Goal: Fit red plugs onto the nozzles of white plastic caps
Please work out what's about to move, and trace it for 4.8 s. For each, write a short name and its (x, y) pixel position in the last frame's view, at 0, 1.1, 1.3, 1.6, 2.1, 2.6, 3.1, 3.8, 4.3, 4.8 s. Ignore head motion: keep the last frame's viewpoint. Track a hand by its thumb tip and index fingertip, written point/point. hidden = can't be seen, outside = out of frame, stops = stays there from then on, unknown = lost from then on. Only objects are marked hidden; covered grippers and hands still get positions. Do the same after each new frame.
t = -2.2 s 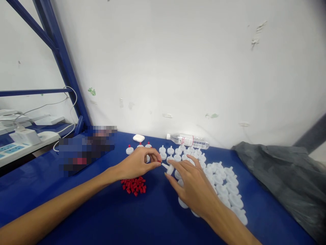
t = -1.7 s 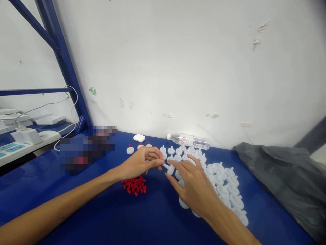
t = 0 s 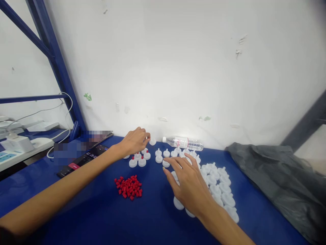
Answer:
white plastic nozzle cap: (159, 159) (166, 160) (170, 167) (172, 169) (172, 170) (167, 175) (168, 174) (168, 173) (167, 172) (164, 175)
small red plug: hidden hidden hidden hidden (150, 169) (160, 167) (161, 167) (162, 168) hidden hidden
left hand: (152, 144)/(150, 139) (168, 158)/(164, 155) (169, 166)/(163, 165) (148, 184)/(142, 179) (155, 176)/(148, 174) (165, 166)/(160, 167) (164, 167)/(162, 169) (165, 171)/(157, 179) (165, 167)/(154, 179) (165, 169)/(150, 184)
right hand: (167, 168)/(161, 160) (166, 169)/(165, 156) (166, 169)/(164, 162) (167, 170)/(164, 166) (165, 172)/(163, 165) (161, 177)/(161, 161) (163, 176)/(159, 162) (163, 175)/(159, 166) (164, 176)/(160, 160) (162, 179)/(154, 159)

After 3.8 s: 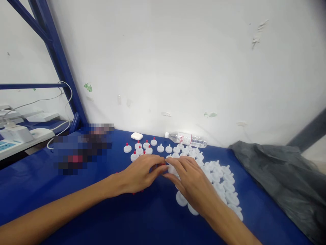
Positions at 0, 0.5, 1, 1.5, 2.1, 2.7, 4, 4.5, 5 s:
white plastic nozzle cap: (172, 169) (172, 168) (169, 172) (157, 135) (156, 144) hidden (153, 145) stops
white plastic nozzle cap: (160, 148) (160, 148) (160, 148) (160, 148) (160, 148) (160, 148) (180, 160) (175, 164) (172, 166)
small red plug: (166, 164) hidden hidden hidden hidden hidden (153, 141) stops
left hand: (169, 167)/(160, 175) (169, 163)/(157, 175) (169, 165)/(153, 179) (159, 138)/(156, 135) (155, 146)/(154, 140) (162, 146)/(162, 141) (142, 188)/(146, 193) (160, 157)/(162, 161) (166, 163)/(165, 164)
right hand: (166, 171)/(162, 162) (168, 172)/(164, 155) (165, 175)/(158, 155) (173, 165)/(167, 150) (171, 169)/(160, 160) (177, 164)/(166, 154) (175, 160)/(173, 151) (171, 165)/(167, 154) (171, 169)/(166, 160)

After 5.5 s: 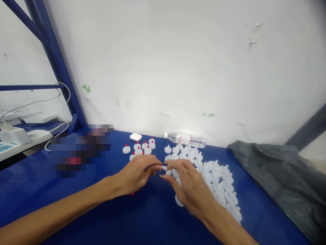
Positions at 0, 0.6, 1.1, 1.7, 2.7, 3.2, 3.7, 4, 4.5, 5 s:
white plastic nozzle cap: (168, 170) (168, 164) (152, 162) stops
white plastic nozzle cap: (168, 159) (168, 159) (168, 159) (168, 159) (167, 173) (166, 168) (166, 170) (165, 171) (161, 172) (159, 157)
small red plug: (161, 167) (163, 162) (158, 159) (153, 156) stops
small red plug: hidden hidden hidden hidden (160, 166) (160, 164) (159, 167) (159, 170) (163, 165) (160, 152)
left hand: (161, 165)/(160, 174) (160, 162)/(161, 165) (150, 159)/(155, 154) (143, 183)/(143, 182) (157, 165)/(161, 168) (160, 167)/(164, 164) (157, 165)/(160, 172) (156, 167)/(157, 177) (157, 161)/(159, 163) (154, 164)/(150, 164)
right hand: (167, 172)/(164, 169) (165, 169)/(162, 160) (168, 169)/(164, 159) (166, 170)/(163, 161) (166, 175)/(164, 180) (169, 171)/(164, 175) (171, 172)/(158, 166) (172, 174)/(160, 177) (158, 183)/(157, 171) (161, 178)/(160, 171)

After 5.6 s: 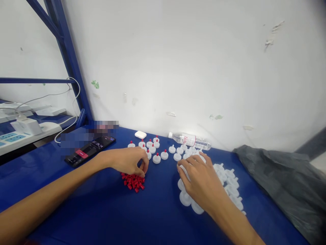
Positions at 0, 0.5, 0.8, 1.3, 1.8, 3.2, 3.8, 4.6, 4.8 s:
white plastic nozzle cap: hidden (179, 173) (170, 177) (170, 173) (172, 167) (169, 170) (156, 162) stops
small red plug: hidden (152, 167) (159, 161) (166, 166) (166, 164) (167, 165) (157, 158) stops
left hand: (148, 177)/(143, 174) (153, 169)/(150, 167) (161, 165)/(160, 162) (163, 166)/(167, 168) (165, 166)/(168, 166) (166, 166)/(164, 168) (158, 160)/(159, 154) (146, 168)/(141, 165) (146, 170)/(142, 167)
right hand: (180, 166)/(176, 168) (182, 165)/(177, 169) (170, 173)/(170, 170) (170, 175)/(168, 172) (171, 170)/(170, 164) (167, 171)/(165, 165) (180, 161)/(178, 167) stops

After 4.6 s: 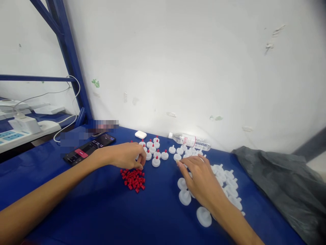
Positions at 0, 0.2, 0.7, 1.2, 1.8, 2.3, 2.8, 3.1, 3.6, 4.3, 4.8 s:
white plastic nozzle cap: (172, 150) (172, 150) (172, 150) (171, 148) (167, 167) (169, 165) (167, 167) (166, 170) (165, 165) (165, 160) (165, 159)
small red plug: hidden hidden (147, 162) (154, 143) (162, 159) (162, 161) (159, 164) (158, 167) (162, 161) (166, 155) (166, 155)
left hand: (146, 168)/(141, 165) (147, 170)/(142, 167) (151, 165)/(145, 163) (154, 143)/(154, 145) (163, 158)/(162, 161) (162, 161)/(164, 161) (159, 163)/(153, 177) (159, 166)/(152, 180) (161, 165)/(155, 176) (151, 156)/(156, 155) (151, 162)/(152, 169)
right hand: (179, 163)/(177, 167) (179, 163)/(176, 168) (177, 163)/(172, 163) (167, 149)/(166, 151) (168, 171)/(165, 173) (172, 168)/(167, 170) (172, 171)/(160, 158) (172, 173)/(160, 162) (162, 175)/(158, 179) (160, 177)/(163, 164) (178, 162)/(177, 147)

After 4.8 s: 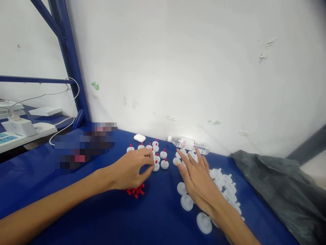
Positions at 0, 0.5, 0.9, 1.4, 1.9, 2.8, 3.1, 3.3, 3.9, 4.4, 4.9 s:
white plastic nozzle cap: (176, 161) (176, 161) (176, 163) (167, 175) (169, 169) (165, 177) (163, 173) (167, 175) (171, 161) (169, 157) (169, 157)
small red plug: hidden hidden (156, 162) (161, 168) (160, 164) (158, 174) (158, 171) (159, 170) (172, 157) (170, 153) (170, 153)
left hand: (151, 166)/(152, 173) (144, 178)/(144, 182) (156, 163)/(156, 166) (162, 168)/(162, 170) (162, 168)/(162, 169) (162, 177)/(154, 187) (162, 174)/(155, 185) (160, 163)/(152, 177) (153, 161)/(143, 165) (147, 165)/(147, 170) (138, 178)/(142, 180)
right hand: (178, 166)/(176, 150) (174, 167)/(171, 160) (172, 168)/(171, 163) (165, 179)/(165, 181) (170, 173)/(165, 170) (171, 179)/(157, 172) (170, 176)/(156, 180) (165, 175)/(159, 177) (174, 169)/(170, 170) (179, 160)/(176, 156) (177, 160)/(173, 157)

